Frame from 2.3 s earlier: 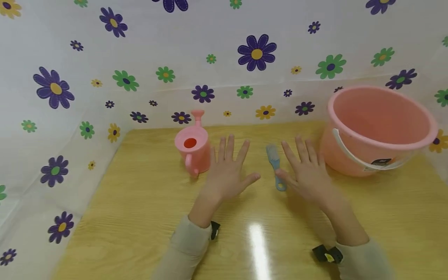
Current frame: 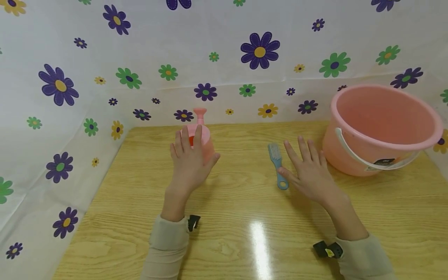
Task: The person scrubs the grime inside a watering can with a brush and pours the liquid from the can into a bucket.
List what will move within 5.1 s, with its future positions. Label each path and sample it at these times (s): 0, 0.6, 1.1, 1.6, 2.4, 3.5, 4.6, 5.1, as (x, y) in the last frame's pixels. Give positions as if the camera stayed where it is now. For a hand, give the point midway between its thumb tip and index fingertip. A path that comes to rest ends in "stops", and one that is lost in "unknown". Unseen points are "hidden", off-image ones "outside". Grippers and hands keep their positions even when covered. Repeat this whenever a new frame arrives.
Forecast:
pink watering can: (202, 144) (202, 144) (202, 144) (197, 148) (196, 150) (195, 150) stops
left hand: (203, 141) (185, 144) (185, 149) (188, 150) (193, 160) (194, 160) (190, 155) (188, 156)

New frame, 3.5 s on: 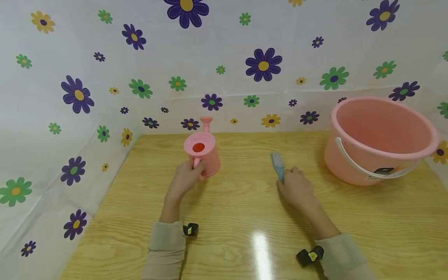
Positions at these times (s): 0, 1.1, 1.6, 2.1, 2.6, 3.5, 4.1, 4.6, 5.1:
pink watering can: (203, 153) (201, 153) (200, 153) (200, 152) (202, 148) (203, 146) (209, 147) (213, 147) (220, 149)
blue scrub brush: (281, 172) (281, 172) (281, 170) (282, 169) (282, 169) (288, 152) (287, 150) (278, 149) (271, 150)
left hand: (199, 166) (196, 162) (194, 162) (195, 158) (197, 157) (195, 159) (198, 161) (205, 161) (214, 161)
right hand: (272, 180) (278, 181) (276, 179) (277, 178) (278, 178) (283, 159) (282, 157) (275, 158) (270, 160)

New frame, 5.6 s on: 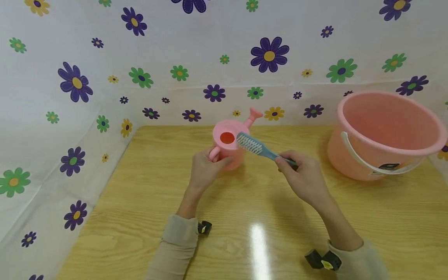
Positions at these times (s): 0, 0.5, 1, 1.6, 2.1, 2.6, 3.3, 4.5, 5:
pink watering can: (230, 144) (234, 145) (235, 146) (238, 147) (240, 148) (240, 146) (244, 146) (248, 153) (248, 154)
blue scrub brush: (265, 152) (257, 146) (255, 140) (252, 138) (248, 139) (241, 143) (255, 147) (257, 156) (259, 155)
left hand: (222, 156) (225, 155) (225, 157) (227, 159) (231, 155) (233, 150) (236, 152) (237, 174) (237, 174)
right hand: (266, 160) (258, 153) (254, 143) (249, 138) (246, 137) (236, 144) (245, 148) (256, 156) (258, 155)

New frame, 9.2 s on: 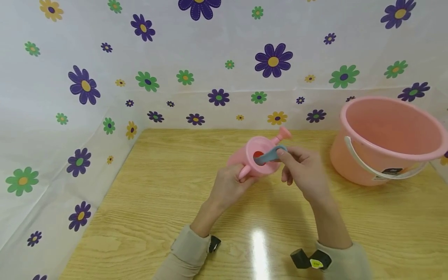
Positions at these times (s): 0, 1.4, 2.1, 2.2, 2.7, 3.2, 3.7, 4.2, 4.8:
right hand: (265, 151) (270, 146) (269, 146) (272, 145) (266, 149) (257, 153) (271, 146) (270, 145) (258, 148)

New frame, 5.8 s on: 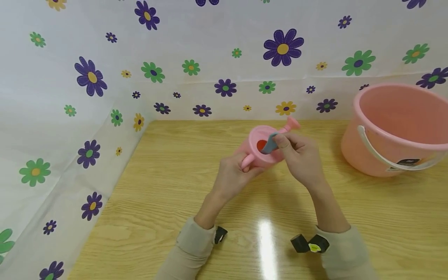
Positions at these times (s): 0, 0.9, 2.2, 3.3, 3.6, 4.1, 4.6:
left hand: (248, 168) (251, 167) (246, 169) (257, 160) (257, 167) (255, 162) (254, 170)
right hand: (263, 140) (266, 140) (261, 142) (263, 142) (279, 134) (278, 136) (262, 146)

